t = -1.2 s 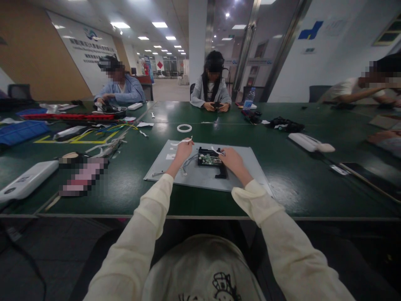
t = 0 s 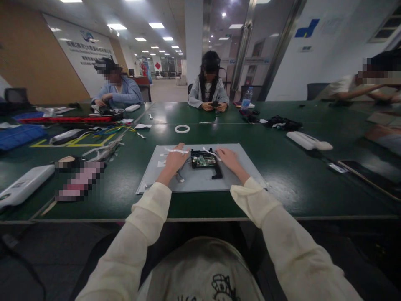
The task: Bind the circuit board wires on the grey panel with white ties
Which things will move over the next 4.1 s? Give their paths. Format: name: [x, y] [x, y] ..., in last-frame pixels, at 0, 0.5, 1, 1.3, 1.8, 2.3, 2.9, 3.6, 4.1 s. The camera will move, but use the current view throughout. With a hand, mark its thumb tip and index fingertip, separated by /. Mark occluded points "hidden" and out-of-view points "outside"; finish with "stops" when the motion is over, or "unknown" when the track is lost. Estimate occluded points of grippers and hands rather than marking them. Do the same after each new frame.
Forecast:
white tie strip: [177, 151] [188, 159] [189, 160] [189, 159] [189, 159] [189, 159] [188, 158] [188, 159] [176, 149]
white tie strip: [212, 153] [212, 153] [212, 153] [212, 153] [212, 153] [212, 153] [212, 153] [209, 153] [202, 151]
left hand: [189, 151]/[186, 146] [201, 167]/[202, 156] [200, 168]/[202, 157] [201, 168]/[202, 158] [201, 169]/[201, 159] [201, 169]/[202, 159] [201, 169]/[201, 158] [200, 169]/[201, 159] [188, 142]/[193, 148]
right hand: [218, 150]/[215, 153] [214, 154]/[214, 151] [213, 155]/[212, 152] [213, 155]/[212, 153] [214, 150]/[207, 150] [208, 152]/[204, 151] [221, 150]/[218, 151] [218, 159]/[218, 164] [210, 151]/[206, 152]

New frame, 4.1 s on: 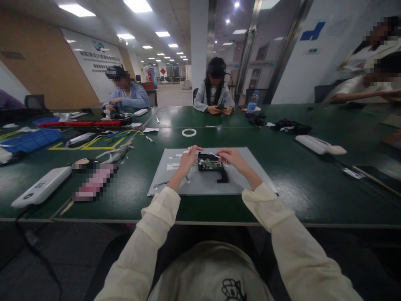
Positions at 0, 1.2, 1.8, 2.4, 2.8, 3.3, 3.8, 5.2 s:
white tie strip: [187, 152] [180, 146] [179, 146] [174, 150] [175, 152] [178, 154] [179, 154] [184, 154]
white tie strip: hidden [203, 156] [199, 153] [196, 155] [192, 163] [191, 165] [192, 166] [191, 163]
left hand: [198, 146]/[203, 151] [196, 144]/[198, 147] [198, 150]/[196, 145] [193, 148]/[193, 150] [190, 157]/[191, 159] [190, 160]/[190, 161] [192, 157]/[192, 161] [190, 158]/[188, 154]
right hand: [220, 154]/[215, 156] [209, 160]/[209, 165] [209, 159]/[208, 163] [206, 163]/[207, 171] [205, 164]/[207, 169] [198, 181]/[194, 178] [197, 181]/[195, 181] [196, 182]/[194, 182]

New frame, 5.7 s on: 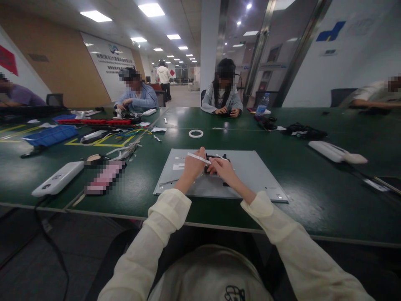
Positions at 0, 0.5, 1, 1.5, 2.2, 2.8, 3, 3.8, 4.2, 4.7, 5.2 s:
grey metal panel: [217, 175] [217, 175] [217, 175] [217, 175] [217, 175] [219, 175] [219, 175] [244, 169] [269, 166] [302, 171] [304, 173]
circuit board in black bracket with wires: [216, 166] [216, 166] [216, 166] [216, 166] [216, 166] [216, 166] [216, 166] [235, 159] [260, 156] [290, 160] [294, 161]
white tie strip: [199, 158] [224, 161] [230, 169] [230, 173] [230, 176] hidden hidden hidden hidden hidden hidden
left hand: [205, 156]/[204, 153] [205, 147]/[211, 158] [226, 166]/[226, 169] [226, 172]/[223, 178] [223, 177]/[217, 180] [211, 160]/[207, 164] [210, 161]/[207, 164] [209, 161]/[205, 164] [209, 161]/[205, 166] stops
right hand: [210, 159]/[208, 167] [235, 160]/[239, 167] [237, 166]/[243, 175] [235, 171]/[242, 175] [239, 174]/[247, 174] [218, 198]/[210, 181] [218, 197]/[209, 178] [224, 178]/[226, 163] [238, 164]/[248, 156] [258, 157]/[271, 154] [262, 157]/[275, 154]

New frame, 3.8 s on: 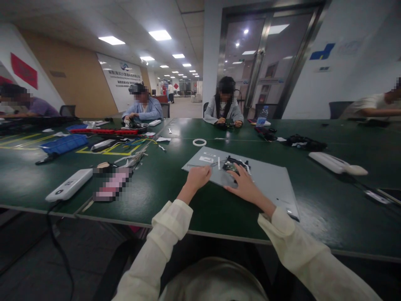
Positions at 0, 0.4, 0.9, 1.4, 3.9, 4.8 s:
grey metal panel: [244, 178] [269, 176] [300, 181] [302, 183] [306, 185] [306, 185]
circuit board in black bracket with wires: [236, 168] [260, 166] [289, 170] [293, 171] hidden [221, 169]
left hand: [211, 170]/[208, 173] [212, 170]/[208, 175] [213, 171]/[208, 177] [212, 171]/[208, 177] [215, 175]/[210, 180] [209, 165]/[207, 158]
right hand: [226, 187]/[228, 173] [240, 173]/[249, 166] [259, 167]/[271, 165] [263, 167]/[275, 165] unknown

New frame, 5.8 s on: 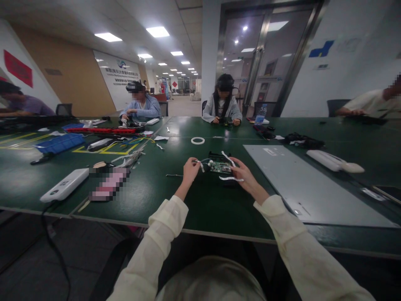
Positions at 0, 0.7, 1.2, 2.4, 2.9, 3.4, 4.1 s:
white tie strip: [228, 159] [228, 159] [228, 159] [225, 167] stops
white tie strip: [201, 166] [197, 164] [197, 164] [196, 163] [196, 163] [194, 160] hidden
left hand: [200, 162]/[199, 160] [197, 164]/[200, 163] [198, 168]/[200, 164] [198, 168]/[199, 163] [198, 167]/[199, 162] [198, 167]/[199, 161] [194, 167]/[190, 157]
right hand: [231, 168]/[231, 158] [228, 171]/[227, 162] [230, 171]/[232, 161] [232, 169]/[227, 168] [230, 170]/[228, 172] [233, 170]/[231, 170] [228, 171]/[226, 165]

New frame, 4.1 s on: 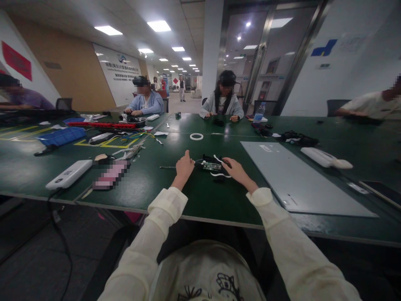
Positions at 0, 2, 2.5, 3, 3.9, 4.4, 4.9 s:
grey metal panel: [296, 176] [296, 176] [296, 176] [296, 176] [252, 174] [248, 170] [248, 170]
circuit board in black bracket with wires: [212, 166] [210, 168] [212, 167] [211, 168] [206, 150] [220, 166] [234, 177]
left hand: [192, 160]/[189, 151] [209, 172]/[210, 166] [208, 172]/[209, 165] [212, 175]/[210, 163] [206, 156]/[204, 145] [222, 171]/[219, 159] [199, 162]/[205, 156]
right hand: [223, 164]/[222, 159] [251, 166]/[252, 162] unknown

